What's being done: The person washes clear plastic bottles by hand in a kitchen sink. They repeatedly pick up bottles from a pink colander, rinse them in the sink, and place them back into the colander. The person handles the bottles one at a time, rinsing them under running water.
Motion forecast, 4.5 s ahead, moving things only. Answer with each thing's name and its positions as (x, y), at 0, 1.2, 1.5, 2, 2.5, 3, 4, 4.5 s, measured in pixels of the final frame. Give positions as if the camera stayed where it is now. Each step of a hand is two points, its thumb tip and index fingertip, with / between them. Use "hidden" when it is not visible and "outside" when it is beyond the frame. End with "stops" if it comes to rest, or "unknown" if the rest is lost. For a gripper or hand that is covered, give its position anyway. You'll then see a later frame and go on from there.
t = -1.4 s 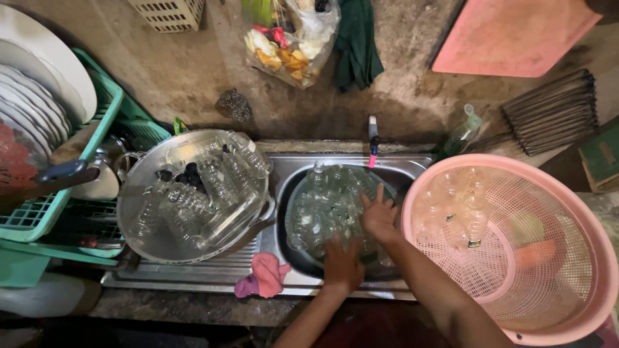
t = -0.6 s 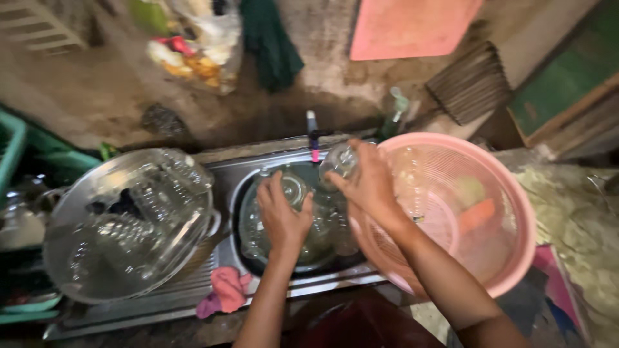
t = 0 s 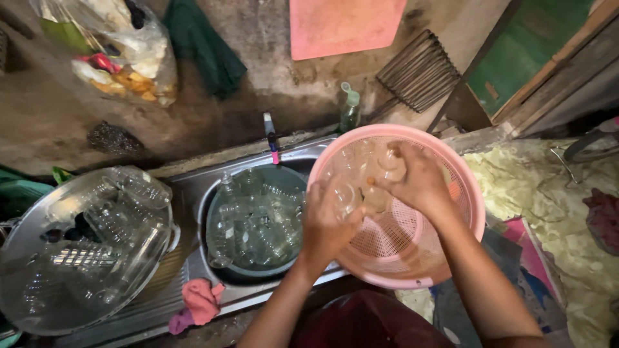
clear plastic bottle: (341, 196) (333, 214) (332, 213) (334, 212) (342, 214) (341, 213) (372, 234) (371, 235)
clear plastic bottle with label scrap: (390, 166) (364, 203) (361, 203) (362, 202) (375, 197) (372, 201) (380, 204) (382, 205)
left hand: (360, 211)/(338, 175) (355, 223)/(344, 203) (356, 227)/(344, 203) (352, 222)/(345, 205) (365, 230)/(371, 211) (362, 231)/(370, 215) (360, 237)/(365, 219) (366, 230)/(364, 214)
right hand: (374, 182)/(391, 147) (363, 226)/(359, 186) (361, 227)/(358, 186) (359, 225)/(358, 185) (384, 211)/(383, 183) (384, 215)/(380, 188) (373, 201)/(382, 167) (376, 199)/(384, 167)

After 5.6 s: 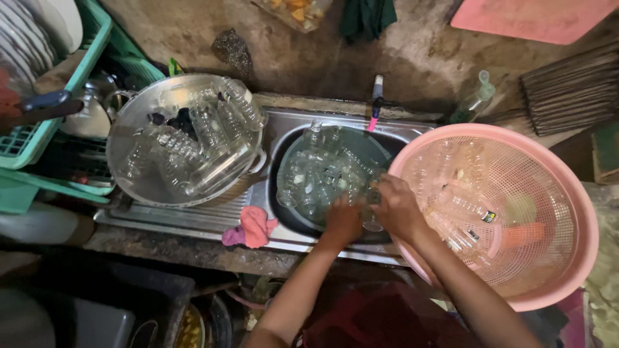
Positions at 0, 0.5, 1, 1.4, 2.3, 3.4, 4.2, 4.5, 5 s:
clear plastic bottle: hidden hidden (330, 190) (328, 185) (423, 191) (429, 230) (423, 233) (428, 235) (427, 214)
clear plastic bottle: (372, 205) (372, 198) (364, 204) (356, 208) (482, 202) (444, 211) (442, 205) (452, 201) (453, 202)
pink plastic colander: (491, 215) (491, 215) (483, 205) (484, 212) stops
left hand: (360, 218)/(362, 202) (363, 231)/(368, 214) (344, 209)/(342, 187) (346, 192)/(340, 163) (442, 205)/(427, 169) (437, 248)/(435, 213) (424, 250)/(428, 214) (425, 248)/(432, 213) (439, 262)/(455, 214)
right hand: (371, 208)/(372, 184) (353, 228)/(348, 206) (353, 238)/(355, 204) (344, 231)/(350, 199) (465, 217)/(492, 184) (451, 227)/(444, 214) (440, 224)/(437, 198) (446, 219)/(451, 192) (454, 217)/(456, 196)

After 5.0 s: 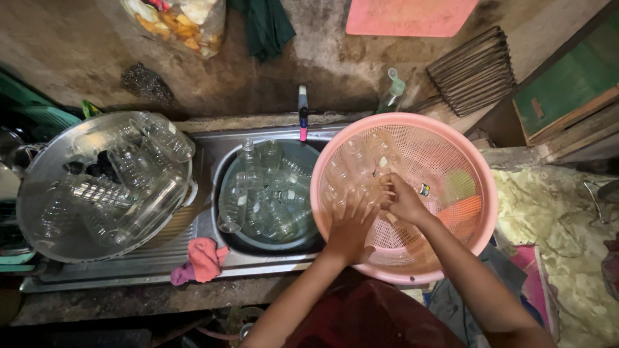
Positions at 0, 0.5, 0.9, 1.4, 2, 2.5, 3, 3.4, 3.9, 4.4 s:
clear plastic bottle: (379, 191) (371, 190) (384, 180) (384, 191) (382, 188) (380, 169) (379, 177) (391, 173) (391, 170) (385, 162)
left hand: (373, 251)/(377, 203) (371, 246)/(375, 207) (368, 244)/(373, 205) (368, 243)/(372, 214) (361, 239)/(369, 217) (360, 237)/(368, 217) (362, 238)/(370, 216) (372, 237)/(380, 208) (374, 237)/(383, 204) (376, 239)/(384, 203)
right hand: (382, 205)/(381, 186) (388, 210)/(374, 178) (390, 213)/(379, 177) (390, 209)/(396, 177) (389, 209)/(396, 180) (381, 191)/(385, 163) (386, 194)/(387, 171) (400, 184)/(405, 164) (396, 184)/(409, 160) (386, 171)/(397, 152)

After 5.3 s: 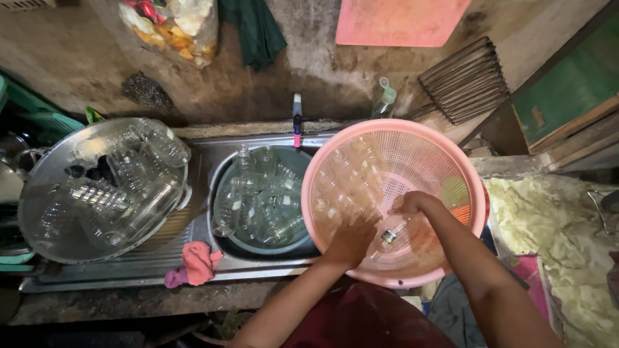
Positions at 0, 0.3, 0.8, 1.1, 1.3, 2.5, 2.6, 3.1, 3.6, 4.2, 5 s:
clear plastic bottle with label scrap: (395, 227) (396, 224) (383, 181) (377, 180) (379, 183) hidden hidden hidden hidden hidden hidden
clear plastic bottle: hidden hidden hidden hidden hidden (222, 220) (223, 218) (210, 207) (207, 206) (212, 204) (328, 227)
clear plastic bottle: hidden hidden hidden hidden hidden (254, 208) (254, 209) (261, 193) (256, 188) (255, 186) (369, 173)
left hand: (365, 242)/(374, 230) (365, 241)/(367, 233) (362, 243)/(358, 243) (362, 243)/(359, 242) (364, 239)/(362, 237) (237, 231)/(206, 219) (238, 229)/(206, 218) (218, 215)/(195, 208) (216, 215)/(189, 205) (222, 216)/(199, 207) (335, 259)/(329, 232)
right hand: (398, 226)/(385, 212) (390, 208)/(404, 191) (384, 190)/(381, 161) (379, 194)/(378, 161) (379, 196)/(382, 158) (250, 220)/(251, 202) (250, 221)/(253, 204) (260, 200)/(269, 177) (260, 200)/(264, 175) (249, 201)/(269, 179) (362, 187)/(377, 155)

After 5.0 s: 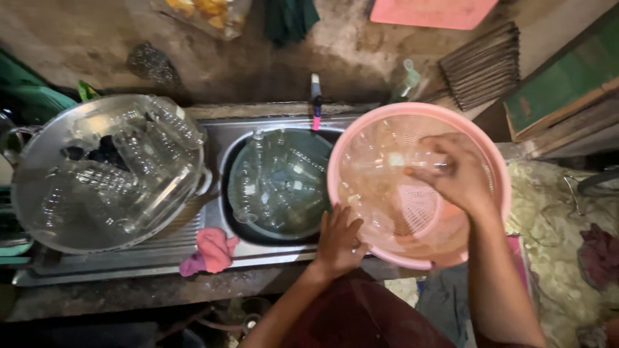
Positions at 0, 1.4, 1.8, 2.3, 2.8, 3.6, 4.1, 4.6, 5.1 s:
clear plastic bottle: (360, 215) (386, 223) (376, 225) hidden hidden hidden hidden hidden hidden
clear plastic bottle: (416, 161) (413, 193) (414, 194) hidden hidden hidden hidden hidden hidden
clear plastic bottle: hidden hidden hidden hidden (254, 202) (276, 180) (431, 176) (432, 211) (418, 217)
left hand: (368, 246)/(361, 219) (398, 273)/(399, 245) (400, 278)/(398, 247) (317, 247)/(307, 226) (253, 247)/(242, 238) (276, 223)/(251, 199) (396, 239)/(381, 187) (413, 249)/(403, 217) (403, 244)/(397, 220)
right hand: (409, 175)/(425, 143) (415, 217)/(422, 186) (416, 206)/(423, 181) (311, 213)/(310, 188) (247, 227)/(230, 215) (272, 196)/(283, 153) (411, 200)/(434, 149) (429, 234)/(431, 192) (419, 237)/(415, 200)

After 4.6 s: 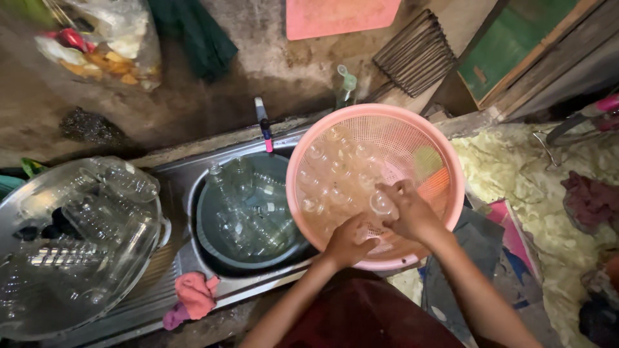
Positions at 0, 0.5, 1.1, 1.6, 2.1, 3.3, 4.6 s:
clear plastic bottle: (383, 202) (377, 210) (348, 211) hidden hidden hidden hidden
clear plastic bottle: hidden hidden hidden (264, 225) (264, 221) (392, 206) (378, 238)
left hand: (377, 242)/(363, 213) (370, 239)/(361, 217) (328, 225)/(328, 214) (253, 240)/(236, 231) (248, 251)/(238, 237) (369, 242)/(362, 198) (364, 246)/(364, 226)
right hand: (386, 225)/(379, 185) (382, 228)/(370, 195) (350, 216)/(348, 186) (249, 250)/(250, 227) (241, 246)/(250, 229) (378, 230)/(382, 189) (380, 248)/(378, 218)

